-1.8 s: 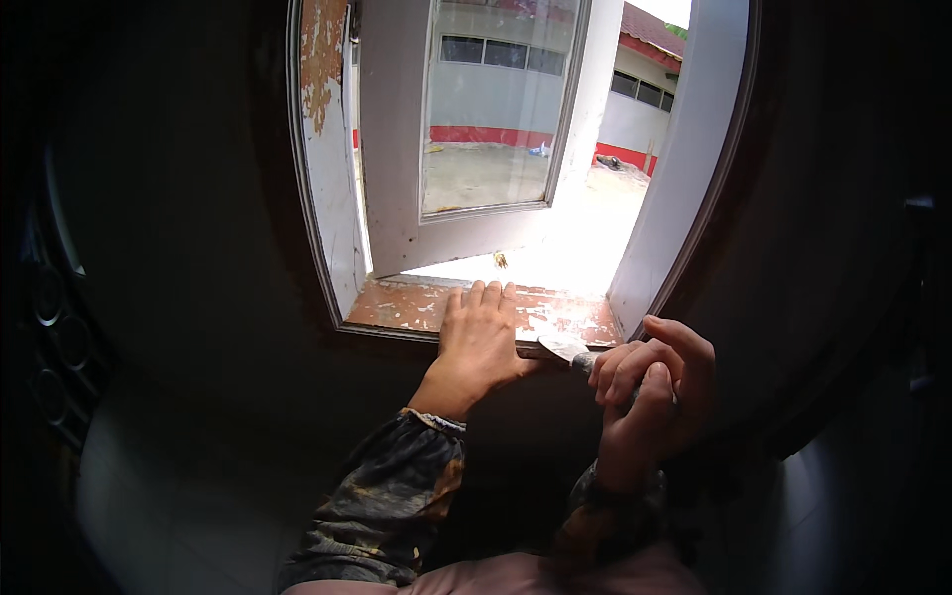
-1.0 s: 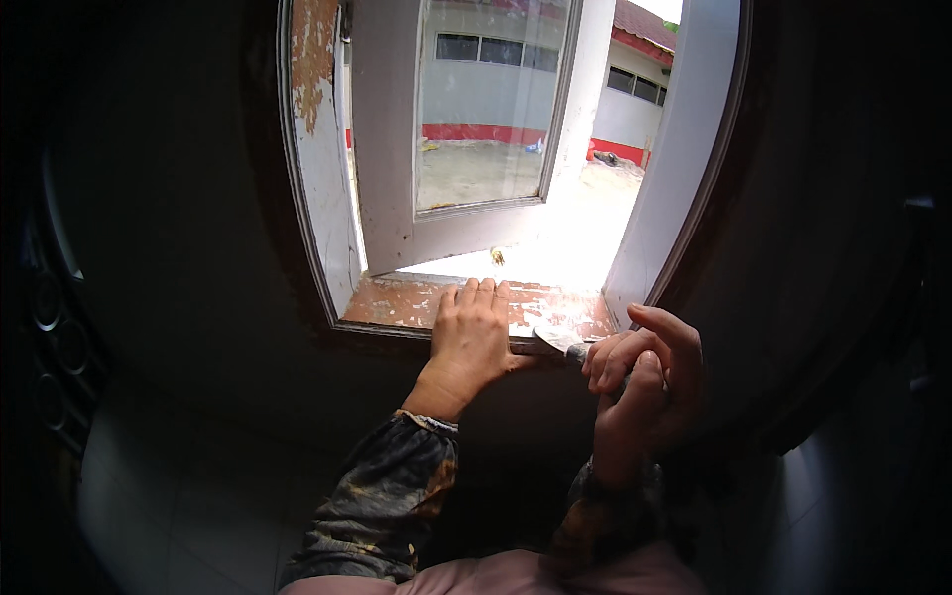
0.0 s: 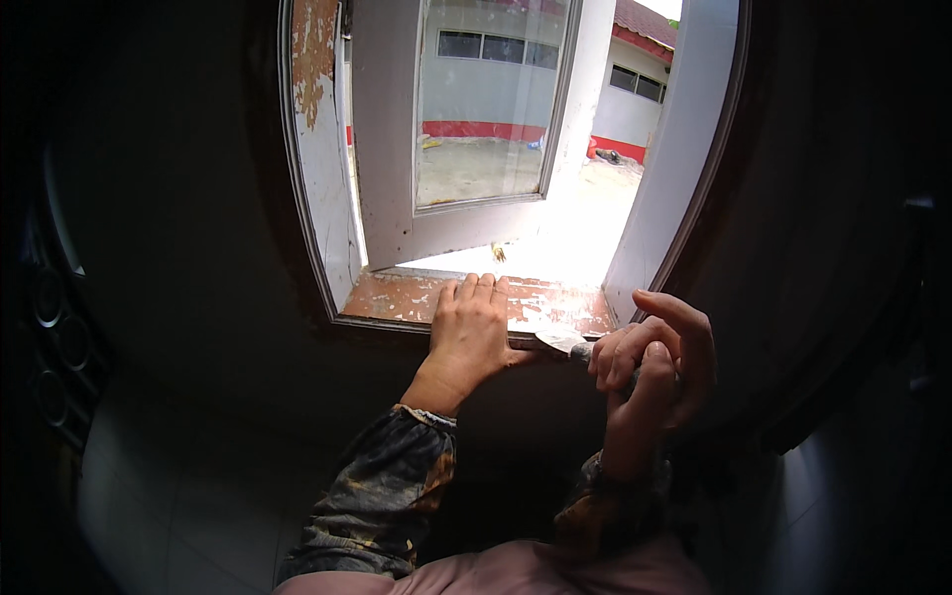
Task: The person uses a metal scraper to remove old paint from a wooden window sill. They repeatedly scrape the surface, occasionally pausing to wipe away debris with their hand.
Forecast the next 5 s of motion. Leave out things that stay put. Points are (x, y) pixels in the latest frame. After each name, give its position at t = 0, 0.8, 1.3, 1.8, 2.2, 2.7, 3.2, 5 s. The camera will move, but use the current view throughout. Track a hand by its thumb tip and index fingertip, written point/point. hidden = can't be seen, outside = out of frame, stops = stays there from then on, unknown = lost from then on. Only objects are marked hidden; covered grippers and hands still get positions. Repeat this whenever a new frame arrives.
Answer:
metal paint scraper: (585, 353) (586, 352) (578, 347) (591, 364) (594, 371) (580, 381) (593, 363) (555, 351)
left hand: (534, 355)/(496, 279) (535, 357)/(497, 280) (537, 355)/(499, 280) (536, 354)/(498, 281) (532, 348)/(504, 270) (616, 390)/(608, 372) (629, 373)/(614, 361) (593, 348)/(566, 353)
right hand: (650, 334)/(631, 285) (652, 332)/(631, 285) (649, 345)/(630, 307) (648, 395)/(647, 365) (642, 397)/(642, 366) (602, 429)/(603, 410) (656, 364)/(631, 336) unknown

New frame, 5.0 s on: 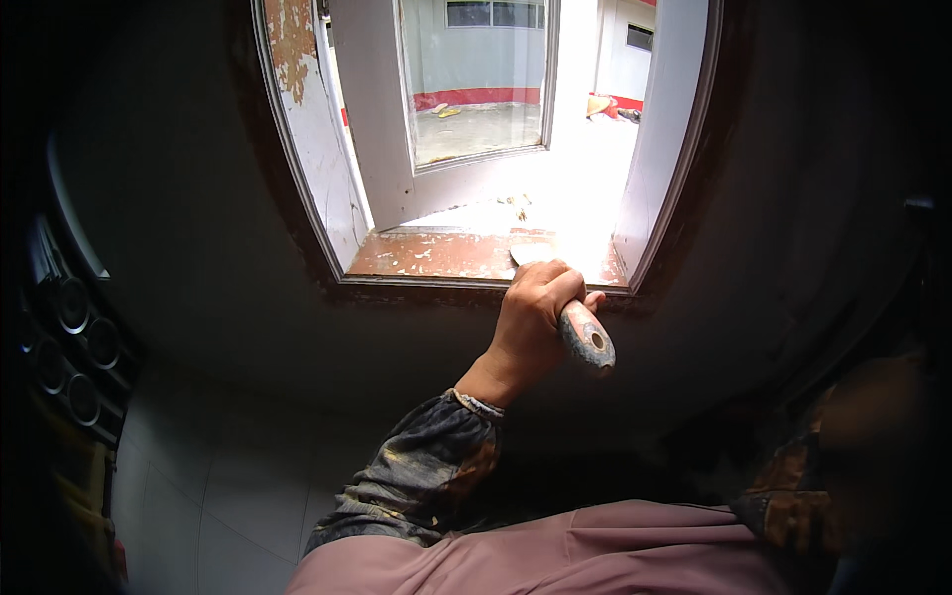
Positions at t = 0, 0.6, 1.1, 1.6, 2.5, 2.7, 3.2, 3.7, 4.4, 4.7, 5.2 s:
metal paint scraper: (561, 300) (559, 306) (562, 302) (581, 319) (584, 295) (591, 299) (580, 291) (600, 297) (600, 302) (599, 299) (611, 310)
left hand: (600, 298)/(572, 303) (598, 305)/(571, 308) (603, 300)/(576, 305) (633, 331)/(608, 326) (644, 302)/(624, 302) (642, 304)/(622, 295) (620, 289)/(607, 287) (519, 278)/(520, 241) (455, 248)/(461, 213) (442, 261)/(433, 214) (416, 326)/(376, 253)

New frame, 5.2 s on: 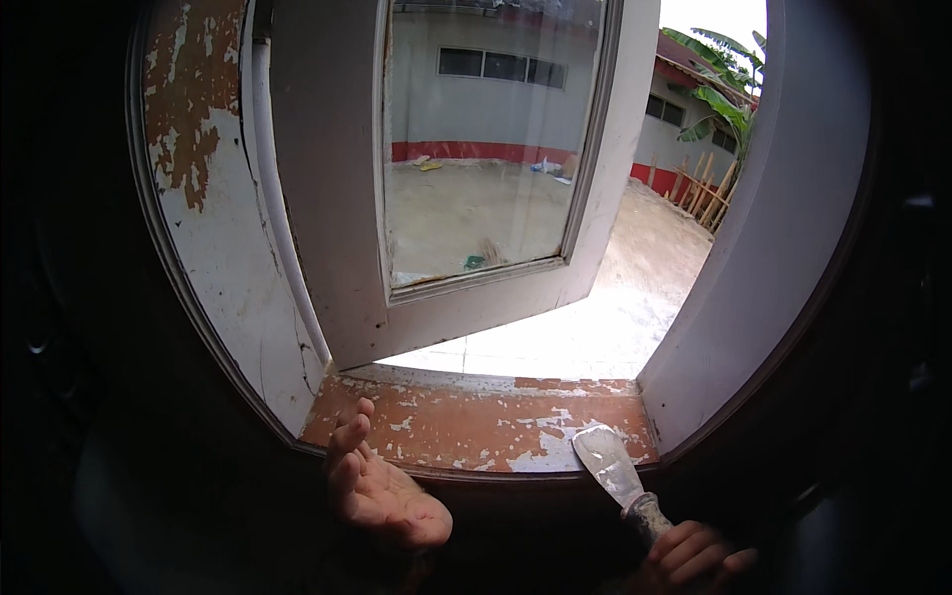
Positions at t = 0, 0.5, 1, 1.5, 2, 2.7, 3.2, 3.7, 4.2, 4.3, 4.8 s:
metal paint scraper: (646, 513) (622, 517) (649, 544) (672, 537) (688, 523) (680, 541) (673, 533) (663, 522) (661, 524) (661, 517) (664, 514)
left hand: (399, 540)/(337, 449) (419, 499)/(403, 419) (475, 406)/(474, 373) (511, 385)/(502, 374) (510, 390)/(500, 376) (507, 393)/(499, 388) stops
right hand: (731, 588)/(732, 555) (677, 578)/(679, 541) (766, 544)/(716, 475) (786, 525)/(719, 491) (803, 514)/(747, 459) (792, 515)/(742, 458) (778, 523)/(747, 473) (765, 517)/(732, 463) (767, 525)/(727, 467) (760, 517)/(728, 465) (770, 499)/(727, 438)

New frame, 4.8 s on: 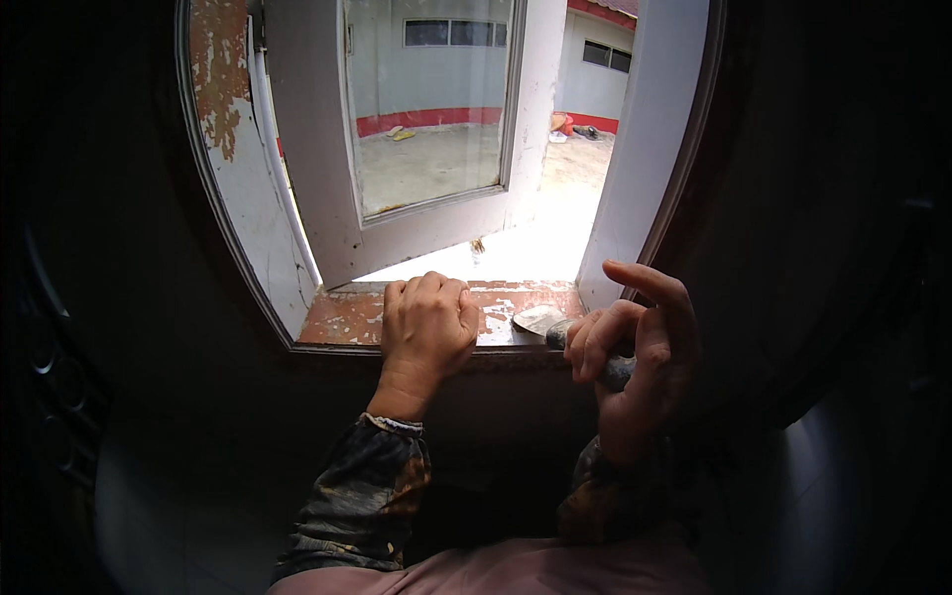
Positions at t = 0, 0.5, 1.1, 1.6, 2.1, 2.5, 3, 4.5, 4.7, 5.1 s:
right hand: (665, 326)/(607, 273) (685, 346)/(641, 283) (672, 333)/(618, 287) (674, 329)/(614, 278) (664, 332)/(613, 281) (679, 330)/(615, 273) (666, 347)/(622, 298) (650, 338)/(612, 291) (645, 323)/(604, 275) (670, 349)/(643, 291)

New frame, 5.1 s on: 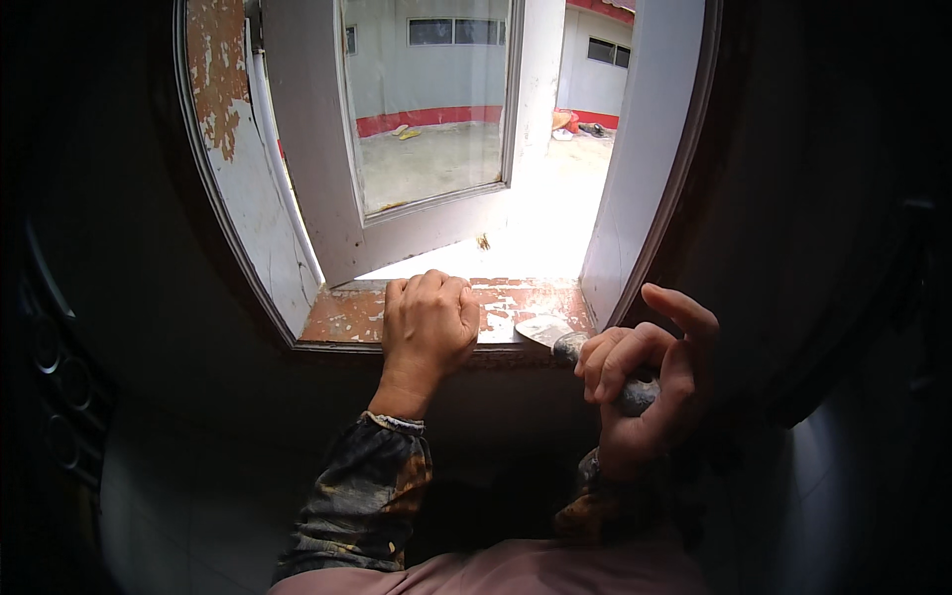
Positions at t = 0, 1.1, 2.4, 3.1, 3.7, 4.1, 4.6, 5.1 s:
metal paint scraper: (573, 350) (617, 366) (593, 331) (602, 355) (595, 349) (574, 330) (626, 373) (630, 377)
right hand: (672, 345)/(645, 287) (710, 401)/(699, 340) (686, 315)/(636, 257) (688, 325)/(636, 268) (691, 342)/(654, 284) (660, 312)/(624, 260) (711, 390)/(700, 323) (713, 385)/(700, 316)

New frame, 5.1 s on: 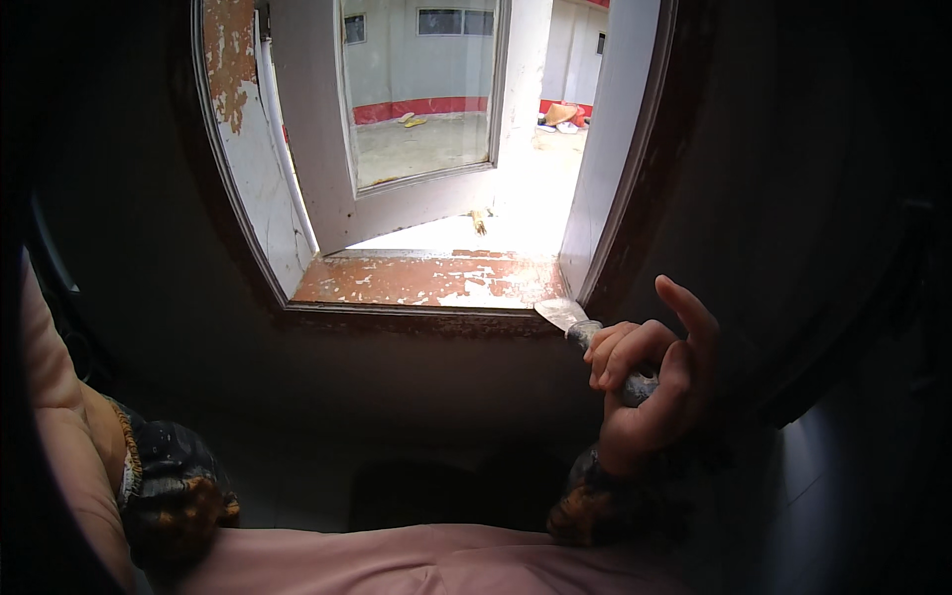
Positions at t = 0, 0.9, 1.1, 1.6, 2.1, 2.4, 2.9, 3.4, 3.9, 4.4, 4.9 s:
metal paint scraper: (586, 335) (587, 344) (588, 344) (564, 316) (551, 300) (542, 295) (552, 306) (555, 309) (554, 310) (550, 312) (555, 326)
left hand: (230, 87)/(243, 32) (175, 56)/(196, 22) unknown
right hand: (673, 350)/(656, 278) (678, 350)/(661, 273) (682, 356)/(664, 276) (651, 300)/(624, 235) (653, 286)/(615, 211) (628, 288)/(593, 229) (647, 290)/(612, 219) (660, 310)/(622, 236) (652, 310)/(617, 242) (656, 331)/(625, 256) (663, 350)/(634, 291)

